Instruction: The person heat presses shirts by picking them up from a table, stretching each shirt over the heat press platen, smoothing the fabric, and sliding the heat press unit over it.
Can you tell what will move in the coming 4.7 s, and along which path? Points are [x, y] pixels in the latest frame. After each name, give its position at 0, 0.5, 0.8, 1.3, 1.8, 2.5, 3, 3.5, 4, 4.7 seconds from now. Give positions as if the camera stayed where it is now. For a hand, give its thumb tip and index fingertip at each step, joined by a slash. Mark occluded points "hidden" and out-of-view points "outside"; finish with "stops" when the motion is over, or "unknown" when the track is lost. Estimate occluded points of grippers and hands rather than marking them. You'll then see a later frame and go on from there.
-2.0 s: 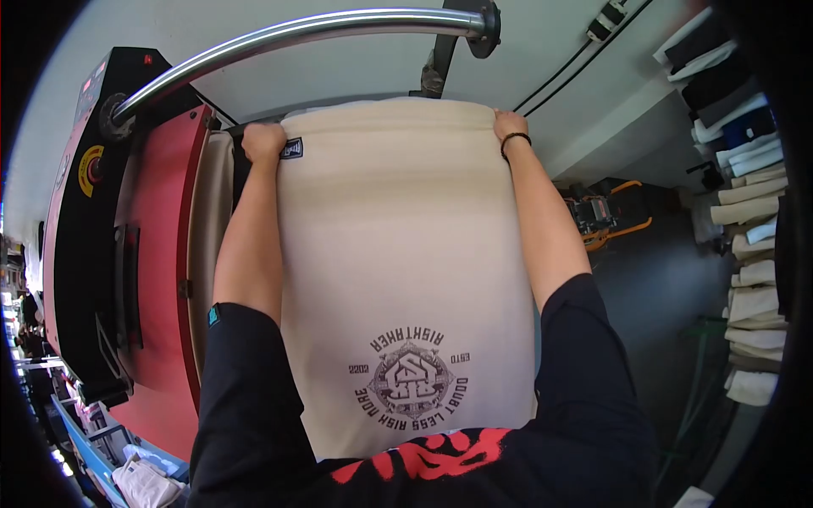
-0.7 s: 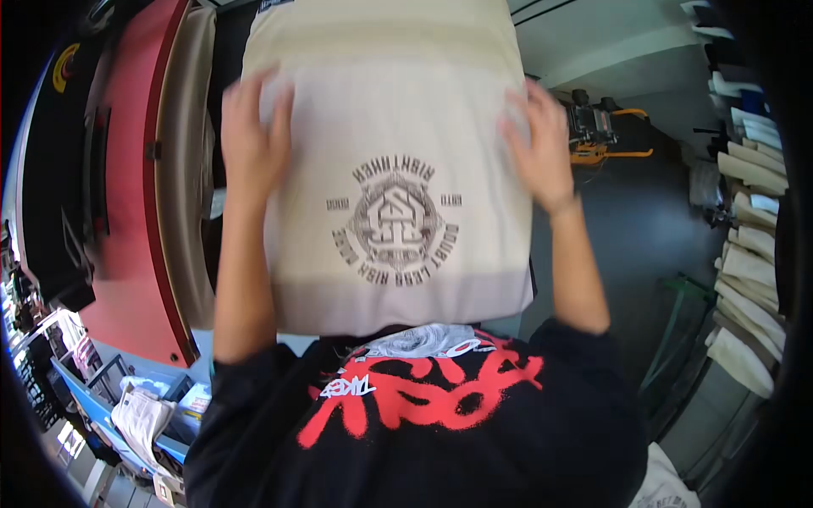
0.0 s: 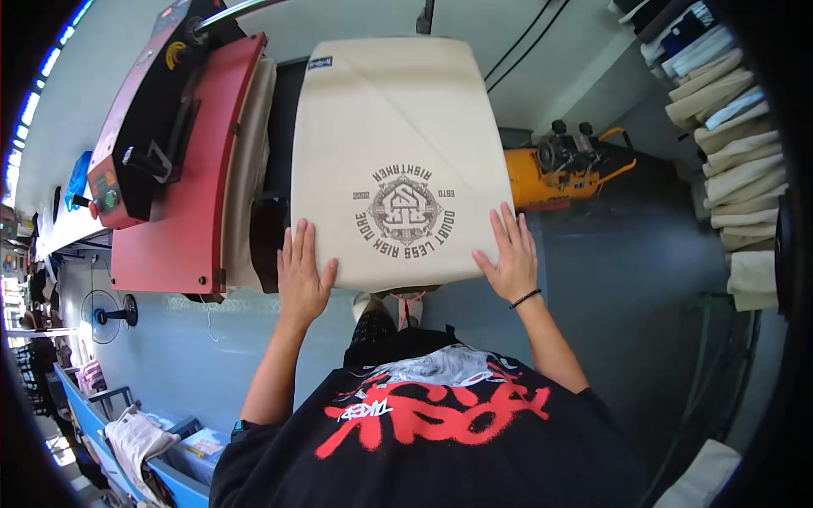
beige printed T-shirt with brown trim: [398, 165] [377, 163] [358, 177] [332, 286] stops
beige printed T-shirt with brown trim: [248, 178] [248, 178] [248, 178] [248, 178] [248, 178] [248, 178] [248, 178] [248, 178] [193, 221] [214, 412]
red sliding heat press unit: [171, 159] [171, 159] [171, 159] [182, 178] [238, 150] [184, 161] [250, 147] [232, 173] stops
light blue hanger: [211, 324] [211, 324] [211, 324] [211, 324] [211, 324] [211, 324] [211, 324] [190, 347] [208, 371] [141, 420]
left hand: [332, 261]/[309, 225] [270, 280]/[256, 250] [70, 203]/[70, 208] [78, 201]/[87, 193] [161, 336]/[163, 330] [207, 379]/[200, 363] [194, 389]/[187, 375] [190, 396]/[184, 382] [206, 417]/[192, 398] [158, 433]/[162, 420]
right hand: [479, 251]/[498, 212] [423, 277]/[430, 239] [390, 313]/[388, 274] [392, 317]/[387, 277] [324, 340]/[311, 327] [142, 254]/[128, 232] [183, 129]/[203, 94] [147, 272]/[118, 253] [187, 391]/[168, 377] [112, 459]/[121, 455]

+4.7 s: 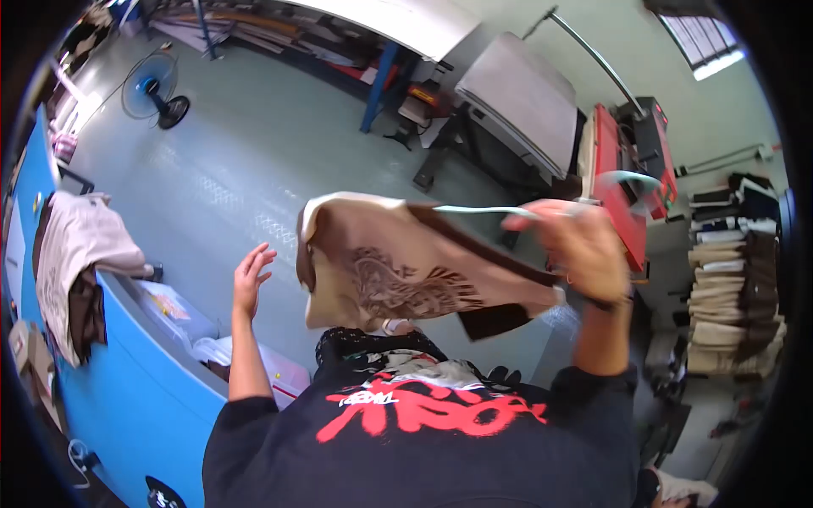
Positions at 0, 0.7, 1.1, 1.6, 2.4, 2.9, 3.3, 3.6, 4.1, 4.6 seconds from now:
beige printed T-shirt with brown trim: [406, 273] [464, 206] [351, 250] [388, 278] [411, 255] [410, 234] [409, 220] [409, 206] [410, 201] [461, 151]
left hand: [261, 257]/[266, 243] [270, 204]/[275, 194] [296, 272]/[290, 268] [504, 257]/[494, 258] [418, 272]/[409, 263] unknown
right hand: [547, 211]/[522, 222] [629, 212]/[628, 196] [406, 187]/[395, 175] [497, 214]/[461, 206] [495, 228]/[494, 237] unknown

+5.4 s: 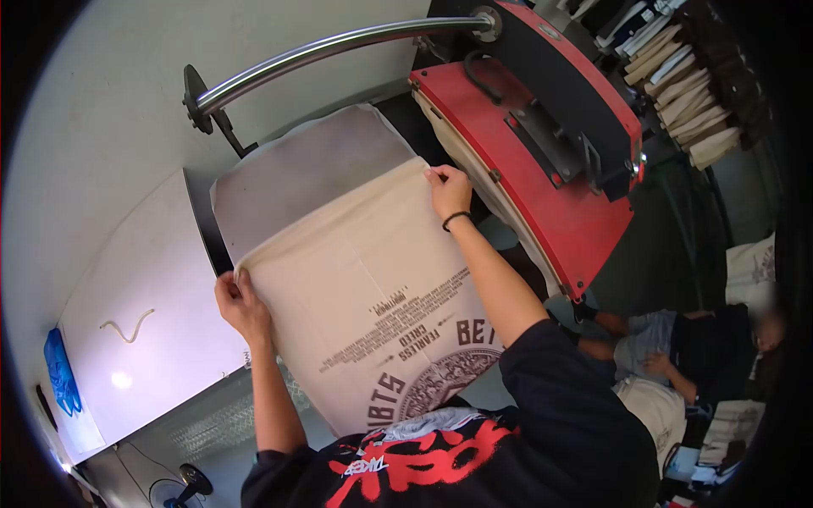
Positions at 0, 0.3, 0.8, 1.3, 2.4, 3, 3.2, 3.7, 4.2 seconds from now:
beige printed T-shirt with brown trim: [375, 305] [339, 280] [351, 300] [365, 306] [379, 309] [384, 313] [384, 314] [388, 314] [385, 321]
light blue hanger: hidden hidden hidden hidden [462, 437] [492, 450] [493, 449] [491, 443] [465, 390]
left hand: [241, 270]/[240, 277] [207, 188]/[205, 195] [207, 193]/[202, 205] [279, 407]/[254, 386] [375, 435]/[387, 425] [373, 366]/[388, 345] [374, 366]/[388, 346] [376, 383]/[391, 361] [275, 468]/[275, 447]
right hand: [428, 171]/[433, 172] [368, 114]/[374, 117] [362, 99]/[367, 102] [522, 353]/[530, 317] [481, 403]/[470, 407] [504, 411]/[493, 417] [504, 411]/[492, 417] [507, 411]/[495, 414] [528, 373]/[527, 368]

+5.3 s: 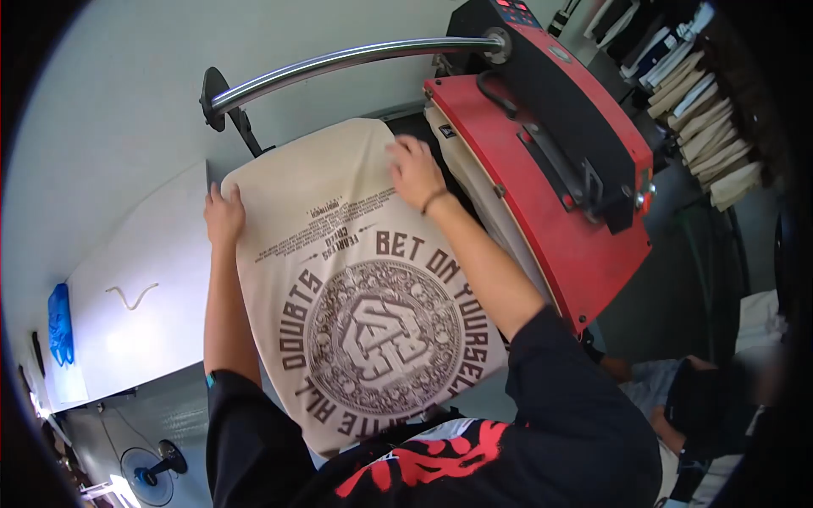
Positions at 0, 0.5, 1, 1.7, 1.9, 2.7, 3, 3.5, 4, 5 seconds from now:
beige printed T-shirt with brown trim: [356, 286] [367, 281] [360, 287] [379, 331] [386, 338] [359, 309] [356, 296] [370, 309] [515, 366] [515, 366]
red sliding heat press unit: [559, 171] [559, 171] [559, 171] [559, 171] [559, 171] [559, 171] [559, 171] [559, 171] [577, 194] [621, 224]
left hand: [233, 185]/[212, 181] [230, 175]/[228, 181] [230, 184]/[225, 191] [349, 428]/[318, 410] [348, 440]/[320, 426] [247, 224]/[232, 207] [245, 197]/[231, 184] [240, 197]/[227, 180] [675, 220]/[661, 220] [688, 197]/[679, 220]
right hand: [392, 164]/[391, 147] [377, 120]/[389, 123] [375, 108]/[377, 108] [482, 376]/[492, 334] [484, 376]/[495, 337] [381, 185]/[386, 157] [350, 149]/[364, 126] [386, 246]/[384, 222] [565, 396]/[563, 387] [703, 177]/[697, 166]

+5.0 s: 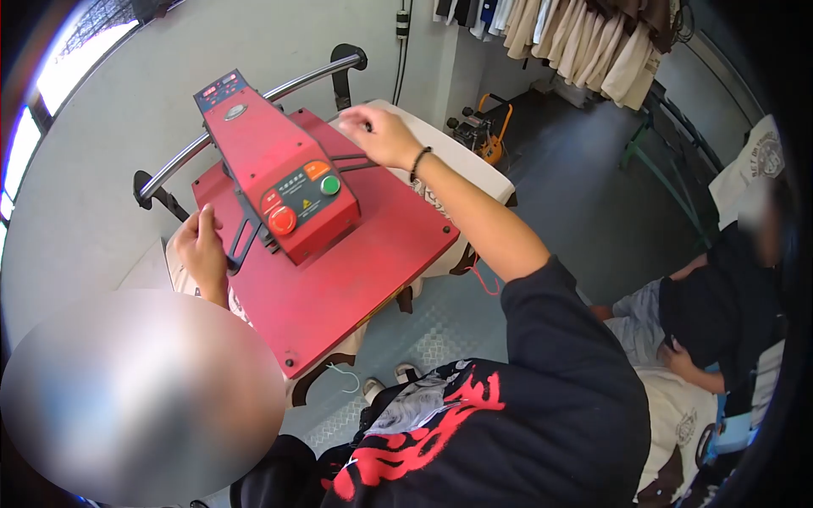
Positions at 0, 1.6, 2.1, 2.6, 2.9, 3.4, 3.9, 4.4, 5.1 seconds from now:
red sliding heat press unit: [305, 222] [277, 206] stops

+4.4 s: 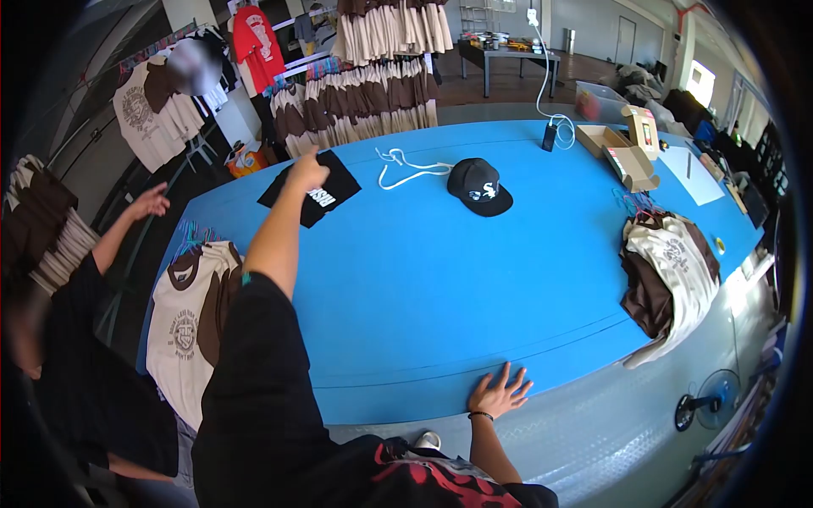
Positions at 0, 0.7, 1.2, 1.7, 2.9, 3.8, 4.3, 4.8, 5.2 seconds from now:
left hand: [323, 174]/[318, 155] [320, 388]/[315, 373] [321, 389]/[316, 374] [319, 389]/[313, 372] outside outside outside unknown
right hand: [493, 377]/[510, 365] [494, 378]/[511, 366] [493, 380]/[511, 366] [491, 375]/[510, 363] outside unknown

